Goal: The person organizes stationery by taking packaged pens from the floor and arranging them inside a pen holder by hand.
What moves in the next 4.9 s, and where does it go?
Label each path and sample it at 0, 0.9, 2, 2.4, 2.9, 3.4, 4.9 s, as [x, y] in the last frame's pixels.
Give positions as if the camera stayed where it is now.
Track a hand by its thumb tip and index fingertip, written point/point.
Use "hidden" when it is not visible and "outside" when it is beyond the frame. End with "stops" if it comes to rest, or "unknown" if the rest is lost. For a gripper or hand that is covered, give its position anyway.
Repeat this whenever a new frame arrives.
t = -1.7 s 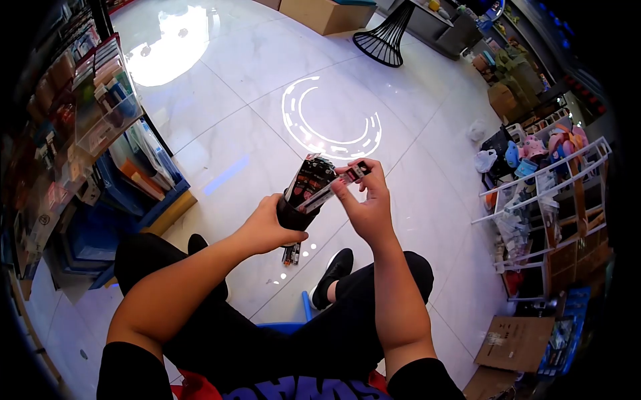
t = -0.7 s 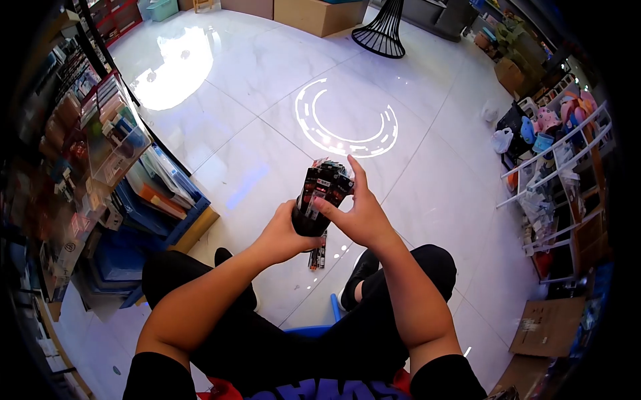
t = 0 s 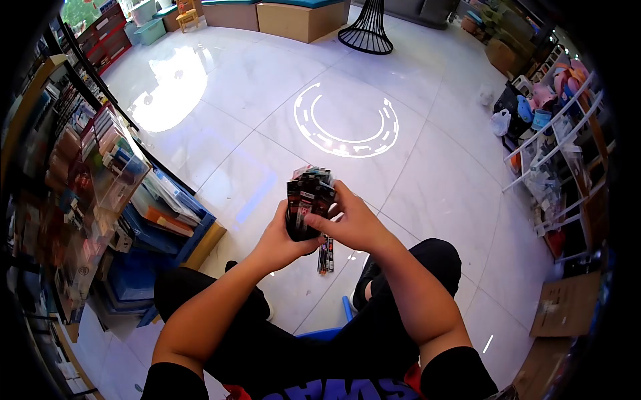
black mesh pen holder: [303, 222] [304, 222] [305, 223] [304, 223] [284, 224] [279, 254] [283, 256]
slim clear packaged pen: hidden [340, 184] [319, 191] [316, 189] hidden hidden hidden
left hand: [324, 240]/[305, 203] [324, 239]/[308, 201] [309, 240]/[295, 201] [308, 240]/[296, 200] [292, 237]/[276, 218] [288, 261]/[274, 244] [329, 263]/[327, 259]
right hand: [309, 217]/[320, 187] [351, 176]/[352, 161] [335, 194]/[330, 184] [329, 195]/[325, 189] [337, 227]/[342, 211] [332, 227]/[338, 218] [330, 228]/[335, 215]

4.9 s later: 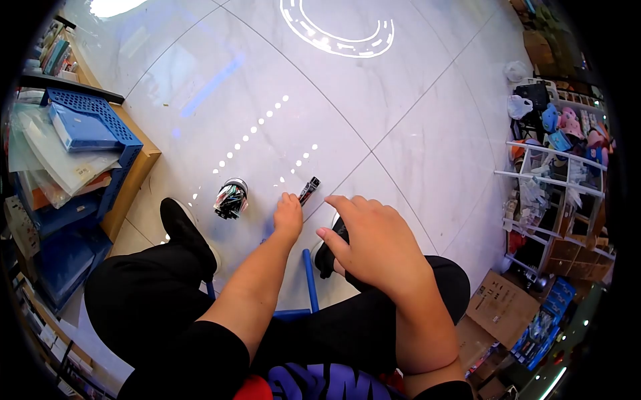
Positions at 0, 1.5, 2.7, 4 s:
bunch of black packaged pens: [306, 194] [306, 250] [330, 265] [354, 246]
left hand: [294, 208]/[292, 202] [323, 267]/[335, 230] [317, 273]/[323, 269] [328, 288]/[326, 214]
right hand: [325, 232]/[337, 204] [375, 219]/[362, 213] [337, 261]/[330, 241] [351, 238]/[340, 219]

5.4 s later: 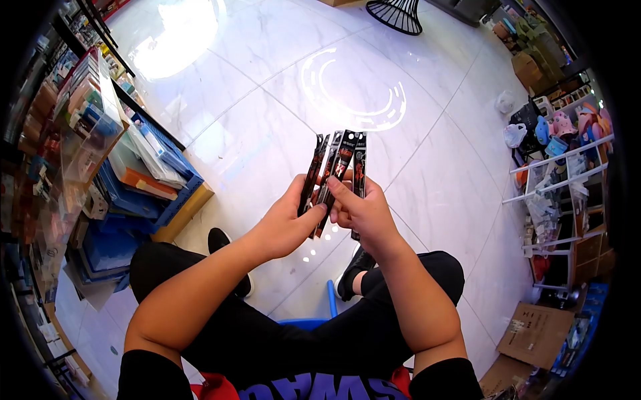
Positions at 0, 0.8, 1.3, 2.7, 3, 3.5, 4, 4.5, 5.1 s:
bunch of black packaged pens: [333, 180] [320, 181] [314, 174] [335, 217] [303, 179] [293, 174] [325, 189] [297, 167] [269, 159]
left hand: [324, 205]/[325, 184] [307, 191]/[318, 189] [320, 194]/[324, 195] [335, 237]/[353, 235] [322, 179]/[324, 196] [321, 176]/[320, 200] [330, 188]/[328, 217] [306, 178]/[302, 189] [253, 176]/[247, 178]
right hand: [331, 177]/[329, 183] [322, 187]/[327, 194] [365, 168]/[344, 174] [356, 192]/[339, 158] [380, 158]/[350, 144] [353, 179]/[322, 180] [332, 174]/[310, 182] [357, 158]/[336, 163] [284, 253]/[278, 236]

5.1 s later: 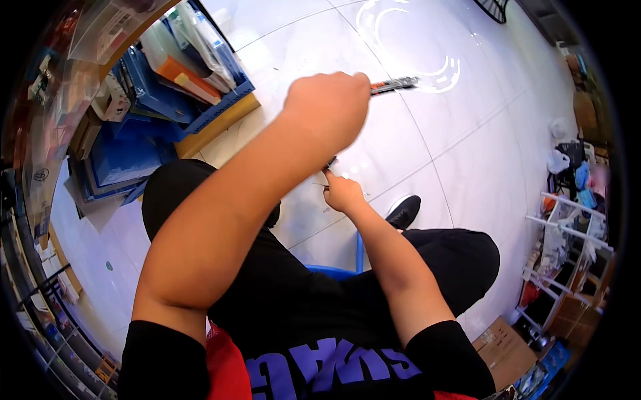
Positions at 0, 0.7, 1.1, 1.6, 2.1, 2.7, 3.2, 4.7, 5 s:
black mesh pen holder: [329, 165] [331, 162] [388, 131] [484, 169] [491, 205] [500, 220] [483, 232] [478, 216] [480, 215]
bunch of black packaged pens: [383, 87] [385, 80] [352, 60] [367, 93] [390, 121] [396, 127] [404, 165] [389, 134] [388, 130]
black and orange packaged pen: hidden hidden [408, 135] [508, 166] [533, 154] [496, 150] hidden hidden hidden
black and red packaged pen: hidden hidden hidden hidden hidden hidden hidden [513, 154] [493, 155]
left hand: [357, 99]/[345, 98] [366, 93]/[348, 93] [374, 97]/[339, 100] [411, 156]/[366, 131] [417, 193]/[379, 158] [420, 205]/[383, 167] [418, 228]/[403, 194] [413, 195]/[377, 164] [415, 193]/[379, 163]
right hand: [331, 191]/[327, 170] [333, 167]/[337, 162] [388, 138]/[394, 127] [517, 145]/[503, 122] [558, 144]/[549, 132] [478, 163]/[529, 98] [454, 162]/[469, 152] [541, 136]/[542, 128] [507, 148]/[512, 144]

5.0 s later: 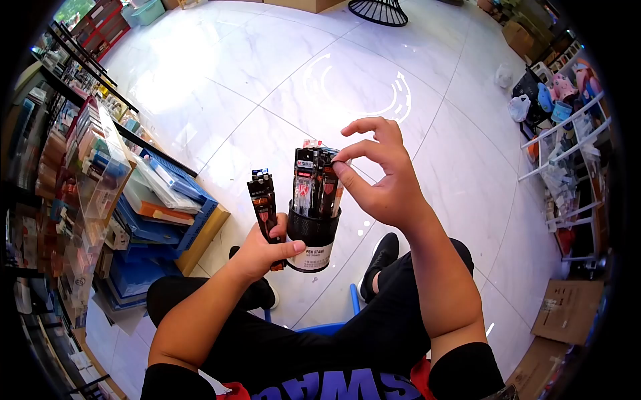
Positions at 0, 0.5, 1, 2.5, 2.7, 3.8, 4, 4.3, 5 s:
bunch of black packaged pens: [264, 210] [265, 210] [281, 215] [275, 210] [276, 209] [290, 208] [281, 210] [276, 209] [270, 206]
black and red packaged pen: hidden hidden hidden [347, 186] [329, 194] hidden hidden hidden hidden
black and red packaged pen: hidden hidden hidden hidden hidden [312, 195] [363, 163] [361, 163] [334, 190]
left hand: [304, 242]/[273, 233] [304, 243]/[273, 233] [318, 256]/[283, 243] [313, 249]/[279, 239] [315, 248]/[281, 236] [322, 258]/[289, 243] [320, 248]/[283, 237] [316, 248]/[280, 237] [313, 242]/[279, 234]
right hand: [342, 170]/[343, 163] [337, 165]/[338, 161] [317, 197]/[319, 159] [368, 147]/[365, 141] [338, 183]/[337, 176] [346, 153]/[352, 146] [392, 120]/[393, 115] [391, 121]/[395, 116] [336, 180]/[334, 170]

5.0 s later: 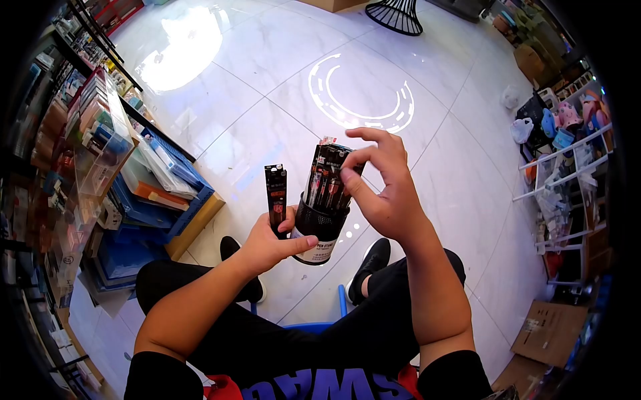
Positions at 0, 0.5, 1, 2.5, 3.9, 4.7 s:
bunch of black packaged pens: [276, 200] [288, 205] [298, 217] [279, 200] [286, 208] [283, 208]
black and red packaged pen: hidden hidden hidden hidden [383, 169] [341, 189]
left hand: [317, 240]/[282, 229] [321, 249]/[285, 235] [328, 261]/[303, 243] [314, 243]/[283, 231] [319, 248]/[287, 235] [318, 247]/[285, 236]
right hand: [348, 181]/[348, 170] [346, 182]/[345, 148] [324, 200]/[325, 196] [358, 166]/[359, 159] [423, 130]/[423, 126] [353, 171]/[355, 161]

